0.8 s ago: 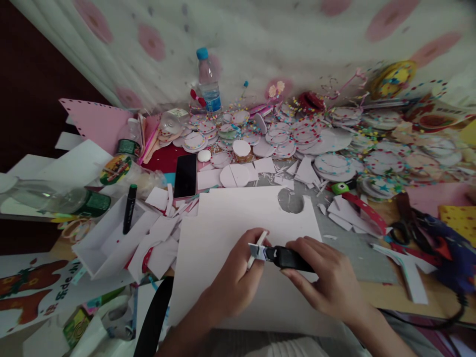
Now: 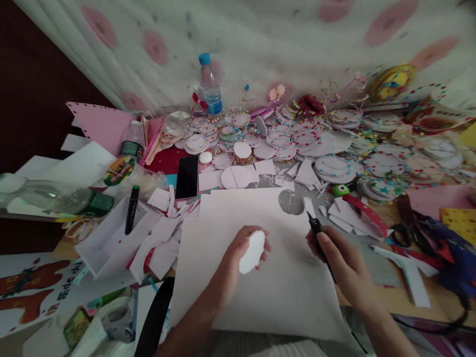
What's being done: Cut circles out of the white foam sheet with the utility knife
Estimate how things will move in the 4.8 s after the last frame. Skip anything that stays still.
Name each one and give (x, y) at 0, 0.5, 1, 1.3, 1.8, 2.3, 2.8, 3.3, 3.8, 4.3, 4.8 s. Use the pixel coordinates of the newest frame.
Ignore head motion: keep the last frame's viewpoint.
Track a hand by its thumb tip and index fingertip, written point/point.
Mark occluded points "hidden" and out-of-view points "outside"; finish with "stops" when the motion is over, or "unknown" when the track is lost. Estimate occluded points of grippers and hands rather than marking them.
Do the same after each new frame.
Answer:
black utility knife: (319, 239) (322, 243) (299, 241) (305, 240) (297, 243) (288, 263) (280, 266) (287, 261) (270, 246) stops
white foam circle: (251, 252) (254, 248) (253, 246) (260, 246) (259, 254) (253, 245) (254, 246) (256, 254) (249, 235) stops
left hand: (250, 237)/(267, 238) (243, 235)/(259, 225) (242, 235)/(252, 218) (258, 240)/(255, 222) (279, 256)/(281, 244) (262, 252)/(267, 238) (263, 254)/(267, 241) (263, 257)/(269, 246) (256, 248)/(262, 229) stops
right hand: (315, 234)/(311, 245) (319, 236)/(313, 250) (274, 244)/(283, 241) (279, 241)/(288, 239) (277, 244)/(279, 247) (280, 273)/(282, 264) (274, 275)/(278, 264) (281, 272)/(284, 261) (265, 253)/(270, 250) (269, 251)/(276, 249) (267, 254)/(273, 251)

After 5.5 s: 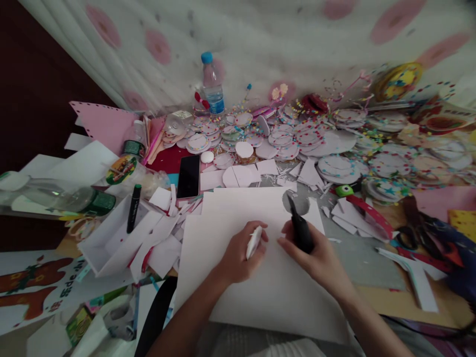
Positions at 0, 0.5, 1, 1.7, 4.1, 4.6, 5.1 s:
black utility knife: (300, 229) (277, 236) (361, 240) (327, 260) (345, 248) (408, 252) (358, 220)
white foam circle: (254, 242) (256, 251) (258, 242) (291, 251) (346, 216) (346, 216) hidden
large white foam sheet with a hole: (256, 255) (256, 255) (256, 255) (256, 255) (260, 268) hidden hidden
left hand: (265, 248)/(268, 230) (266, 251)/(273, 240) (263, 232)/(265, 231) (171, 214)/(173, 219) (213, 217)/(202, 216) unknown
right hand: (278, 238)/(282, 235) (261, 239)/(264, 242) (325, 227)/(328, 230) (303, 252)/(308, 251) (330, 246)/(319, 242) (381, 234)/(376, 229) (340, 226)/(334, 213)

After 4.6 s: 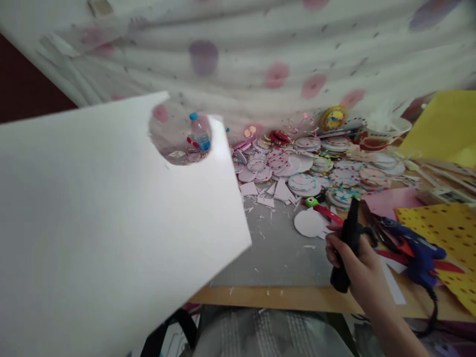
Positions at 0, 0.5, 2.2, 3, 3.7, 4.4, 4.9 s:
black utility knife: (348, 244) (316, 224) (287, 196) (287, 196) (287, 194) (273, 198) (274, 204)
white foam circle: (309, 223) hidden (302, 228) (260, 243) (256, 240) (261, 239) (254, 235)
black marker with green end: (135, 236) (135, 236) (135, 236) (135, 236) (135, 236) (135, 236) (116, 229)
right hand: (329, 233)/(330, 230) (304, 231)/(301, 222) (298, 230)/(299, 216) (275, 257)/(255, 244) (304, 207)/(300, 200) (282, 213)/(279, 205) (255, 244)/(245, 231)

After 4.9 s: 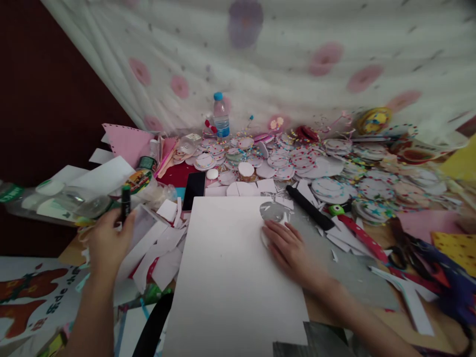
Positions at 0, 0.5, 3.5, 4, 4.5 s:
black marker with green end: (125, 207) (268, 287) (313, 281) (337, 345) (346, 214)
left hand: (138, 213)/(132, 213) (280, 282)/(273, 292) (286, 301)/(276, 264) (274, 325)/(248, 325) (269, 263)/(268, 266)
right hand: (272, 245)/(261, 230) (273, 276)/(254, 265) (277, 267)/(276, 271) unknown

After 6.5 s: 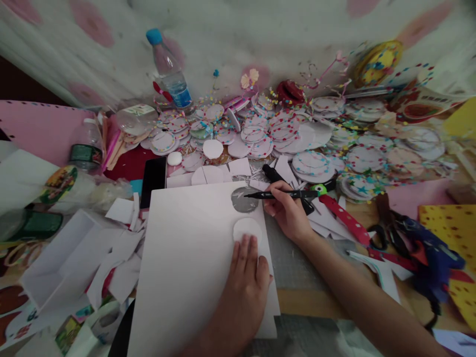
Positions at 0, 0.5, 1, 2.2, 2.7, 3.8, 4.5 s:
white foam circle: (247, 231) (247, 231) (248, 232) (243, 240) (244, 240) (244, 237) (245, 236)
black marker with green end: (283, 194) (279, 194) (280, 194) (239, 202) (235, 206) (240, 200) (252, 193)
left hand: (262, 271)/(264, 260) (260, 272)/(262, 262) (260, 272)/(262, 261) (271, 266)/(263, 254) stops
right hand: (271, 189)/(272, 194) (267, 191)/(266, 194) (267, 190)/(266, 194) (229, 207)/(233, 209) (225, 216)/(230, 217) (230, 210)/(234, 211) (240, 200)/(246, 203)

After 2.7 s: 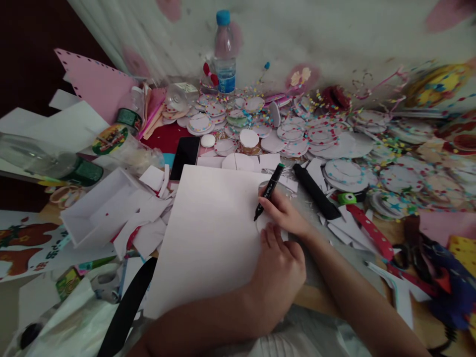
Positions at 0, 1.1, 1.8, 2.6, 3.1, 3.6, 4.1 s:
black marker with green end: (269, 191) (273, 187) (286, 184) (321, 228) (319, 278) (290, 308) (256, 267)
left hand: (291, 253)/(283, 244) (292, 253)/(283, 245) (292, 254)/(283, 242) (278, 247)/(282, 245) (292, 238)/(278, 235) (298, 233)/(280, 233) (294, 237)/(281, 239)
right hand: (258, 198)/(260, 201) (262, 194)/(264, 197) (272, 188)/(275, 193) (297, 212)/(309, 229) (295, 247)/(302, 263) (267, 272)/(265, 265) (254, 246)/(251, 244)

